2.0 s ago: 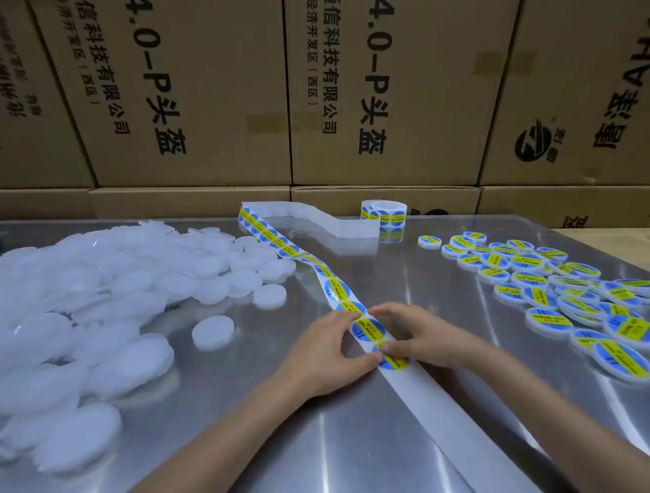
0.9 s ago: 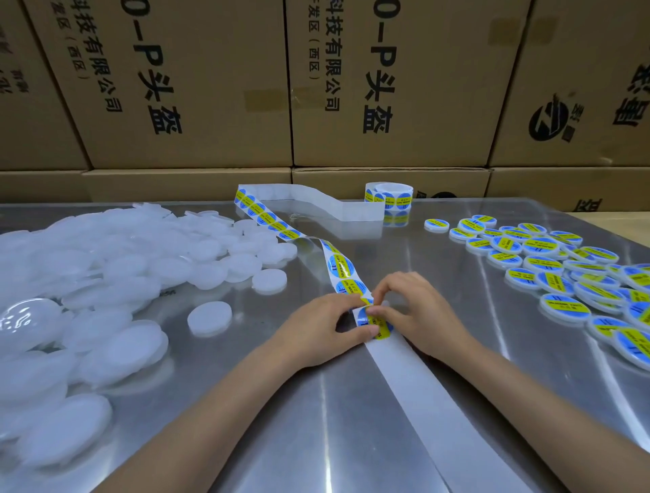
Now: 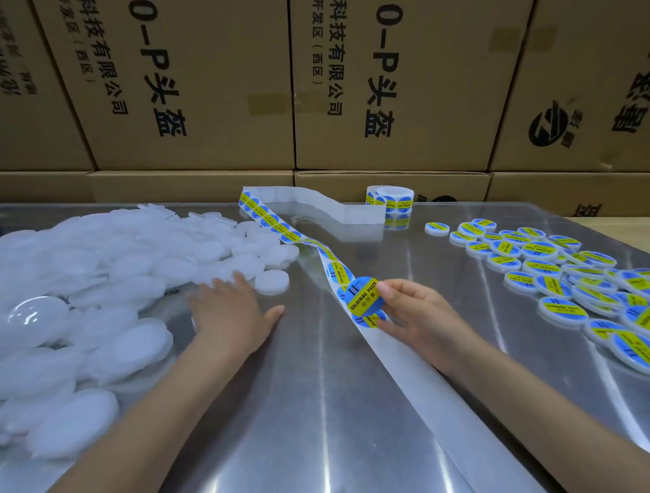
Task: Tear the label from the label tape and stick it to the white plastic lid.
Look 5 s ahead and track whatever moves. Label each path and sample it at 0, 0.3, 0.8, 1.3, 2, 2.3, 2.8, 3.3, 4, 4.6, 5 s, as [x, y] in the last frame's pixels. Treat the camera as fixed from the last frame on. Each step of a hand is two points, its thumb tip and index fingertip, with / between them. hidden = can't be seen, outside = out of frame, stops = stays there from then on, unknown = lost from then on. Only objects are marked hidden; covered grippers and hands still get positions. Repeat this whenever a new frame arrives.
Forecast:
long label tape: [343, 285] [343, 285] [343, 285] [343, 285] [343, 285] [343, 285] [343, 285] [343, 285] [343, 285] [356, 301] [351, 301]
white plastic lid: [278, 313] [302, 312] [341, 302] [358, 307] [360, 305] [361, 304] [375, 316] [392, 315] [396, 289] [483, 273] [483, 273]
white plastic lid: [271, 282] [271, 282] [271, 282] [271, 282] [271, 282] [271, 282] [271, 282] [271, 282] [279, 280] [323, 311] [320, 309]
round blue and yellow label: [364, 296] [367, 294] [367, 295] [361, 304] [361, 303] [362, 303] [376, 315] [393, 314] [397, 287] [482, 271] [482, 271]
left hand: [279, 304]/[235, 276] [311, 313]/[295, 313] [353, 321]/[346, 273] [376, 325]/[358, 278] [382, 323]/[359, 277] [380, 323]/[357, 276] [399, 336]/[378, 284] [382, 325]/[388, 293] [310, 295]/[293, 291] [345, 307]/[342, 290] [362, 330]/[358, 300]
right hand: [378, 290]/[370, 294] [382, 286]/[364, 286] [383, 282]/[361, 283] [375, 287]/[360, 287] [370, 289]/[365, 290] [370, 288]/[383, 249] [372, 269]/[367, 325] [391, 260]/[384, 310] [408, 290]/[411, 282] [376, 310]/[366, 282] [362, 321]/[356, 291]

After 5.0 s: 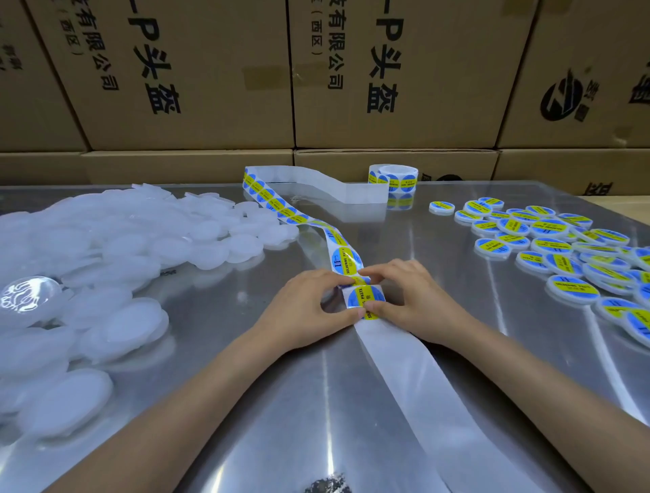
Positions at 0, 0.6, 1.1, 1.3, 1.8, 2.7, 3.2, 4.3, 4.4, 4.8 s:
white plastic lid: [320, 287] [316, 284] [312, 282] [338, 266] [361, 277] [364, 272] [379, 279] [377, 271] [390, 272] [395, 286]
round blue and yellow label: [364, 298] [382, 307] [378, 262] [374, 263] [366, 273] [366, 270] [381, 276] [377, 271] [390, 272] [395, 284]
left hand: [364, 309]/[360, 279] [375, 313]/[364, 287] [330, 288]/[307, 254] [357, 288]/[336, 225] [381, 299]/[354, 219] [390, 291]/[356, 221] [394, 305]/[371, 233] [350, 289]/[365, 286] [344, 282]/[346, 274] [259, 293]/[223, 268]
right hand: [363, 300]/[358, 270] [373, 259]/[373, 286] [388, 255]/[381, 260] [387, 254]/[372, 258] [377, 261]/[368, 264] [373, 260]/[378, 263] [347, 284]/[371, 284] [381, 263]/[374, 282] [393, 265]/[389, 275] [394, 274]/[392, 274]

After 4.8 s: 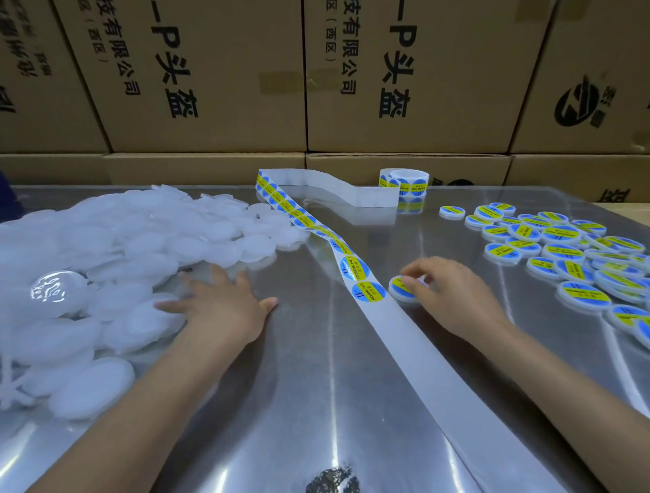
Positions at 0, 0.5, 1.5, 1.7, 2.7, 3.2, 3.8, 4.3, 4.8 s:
long label tape: [361, 281] [361, 281] [358, 285] [356, 288] [356, 287] [349, 287] stops
white plastic lid: [404, 288] [481, 263] stops
white plastic lid: hidden [264, 293] [329, 303] [333, 303] [333, 303] [346, 288] [361, 294] [365, 291] [372, 293]
round blue and yellow label: [404, 286] [481, 261] stops
round blue and yellow label: [369, 292] [369, 292] [370, 300] [369, 302] [381, 281] [372, 280] [365, 291] [365, 290] [373, 292]
left hand: [271, 292]/[238, 267] [327, 299]/[329, 285] [340, 279]/[342, 258] [366, 309]/[357, 269] [360, 314]/[355, 263] [362, 313]/[352, 263] [380, 319]/[366, 267] [385, 311]/[370, 268] [390, 315]/[376, 268]
right hand: [404, 276]/[401, 276] [394, 277]/[388, 257] [362, 299]/[358, 274] [366, 302]/[356, 276] [389, 253]/[379, 273] [383, 266]/[368, 270] [371, 276]/[360, 280] [370, 275]/[367, 277] [354, 286]/[371, 255]

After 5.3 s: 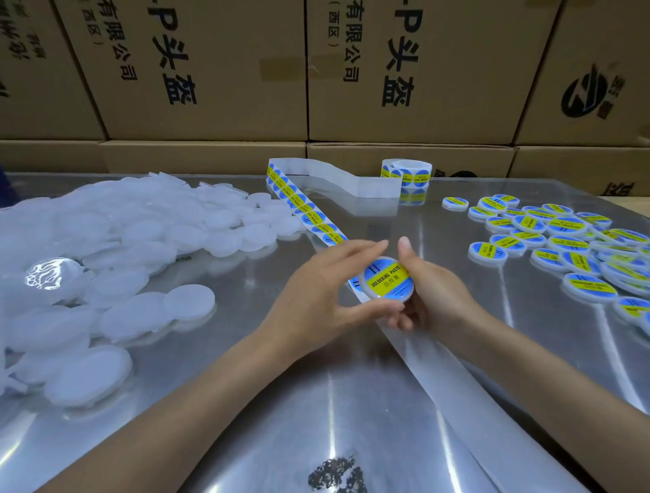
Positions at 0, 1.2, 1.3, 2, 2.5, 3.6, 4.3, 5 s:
long label tape: [354, 283] [354, 283] [354, 283] [355, 283] [358, 284] [372, 314] stops
white plastic lid: [387, 281] [408, 278] [404, 279] [449, 249] stops
white plastic lid: [189, 302] [231, 289] [256, 281] [276, 280] [276, 280] hidden [348, 277] [359, 281]
round blue and yellow label: [387, 280] [408, 276] [405, 276] [449, 247] stops
round blue and yellow label: [363, 270] [363, 270] [363, 270] [367, 299] [370, 301] [385, 255] [370, 272] [362, 281]
left hand: [397, 303]/[387, 245] [332, 290]/[297, 276] [342, 290]/[318, 276] [374, 312]/[360, 276] [373, 312]/[366, 282] [342, 276]/[326, 241] [364, 298]/[347, 202] [381, 299]/[349, 196]
right hand: [397, 231]/[372, 292] [421, 255]/[416, 255] [406, 264]/[400, 264] [371, 296]/[362, 269] [366, 300]/[357, 278] [393, 246]/[393, 255] [380, 261]/[373, 266] [372, 265]/[366, 270]

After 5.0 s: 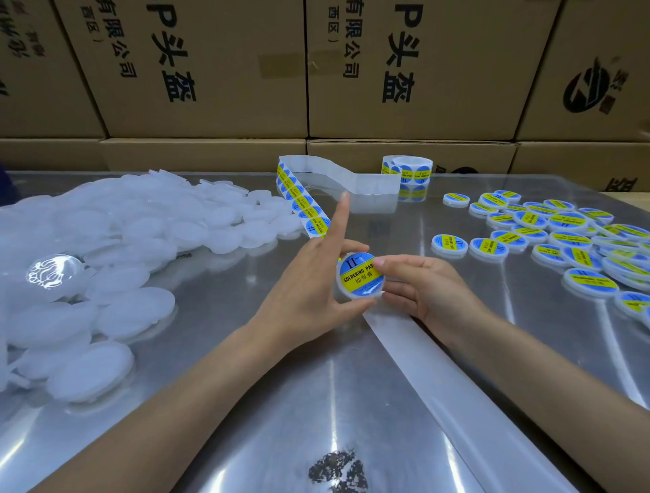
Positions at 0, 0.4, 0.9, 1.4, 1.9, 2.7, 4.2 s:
long label tape: [374, 311] [374, 311] [374, 311] [374, 311] [374, 311] [374, 311] [351, 282]
white plastic lid: [359, 276] [361, 275] [377, 276] [386, 277] [379, 267] hidden [437, 258]
round blue and yellow label: [361, 274] [362, 273] [378, 274] [387, 276] [380, 265] hidden [436, 256]
round blue and yellow label: [350, 256] [350, 256] [350, 256] [350, 256] [350, 256] [350, 256] [362, 299]
left hand: [381, 295]/[348, 192] [383, 292]/[339, 187] [396, 300]/[361, 191] [394, 288]/[394, 239] [380, 289]/[390, 279] [279, 257]/[250, 236] [313, 249]/[309, 268]
right hand: [372, 261]/[365, 266] [370, 261]/[371, 263] [347, 278]/[356, 287] [393, 235]/[394, 292] [387, 243]/[383, 287] [408, 264]/[412, 252] [360, 295]/[352, 278]

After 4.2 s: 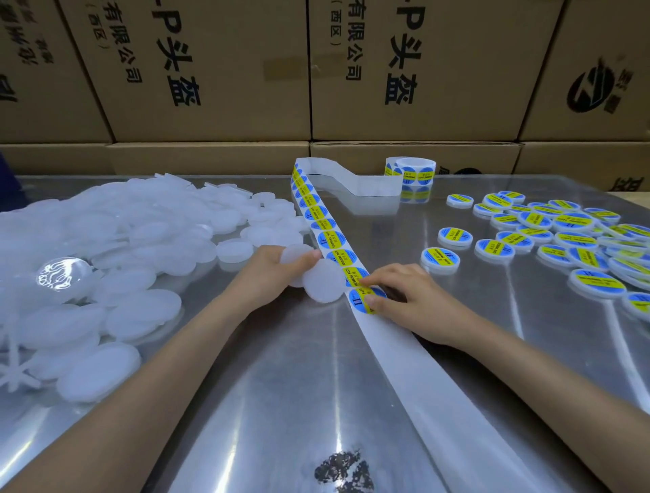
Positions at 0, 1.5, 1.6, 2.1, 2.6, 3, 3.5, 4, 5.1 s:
long label tape: [355, 283] [357, 280] [360, 281] [373, 310] stops
white plastic lid: [324, 281] [325, 306] [325, 306] [319, 302] [355, 274] [361, 272] [368, 271] [369, 269] [398, 277]
white plastic lid: [297, 260] [269, 281] stops
round blue and yellow label: [367, 299] [371, 300] [379, 300] [373, 267] [367, 273] [367, 271] [370, 270] [371, 268] [398, 276]
left hand: [317, 250]/[313, 269] [365, 291]/[363, 280] [364, 287]/[364, 283] [340, 318]/[319, 290] [370, 295]/[363, 245] [376, 296]/[366, 235] [384, 295]/[370, 231] [392, 292]/[369, 223] [369, 289]/[381, 264]
right hand: [364, 295]/[356, 279] [361, 274]/[364, 286] [373, 252]/[374, 287] [381, 262]/[379, 263] [374, 262]/[364, 269] [376, 261]/[364, 266] [377, 260]/[368, 265] [375, 254]/[402, 209] [407, 252]/[424, 292]

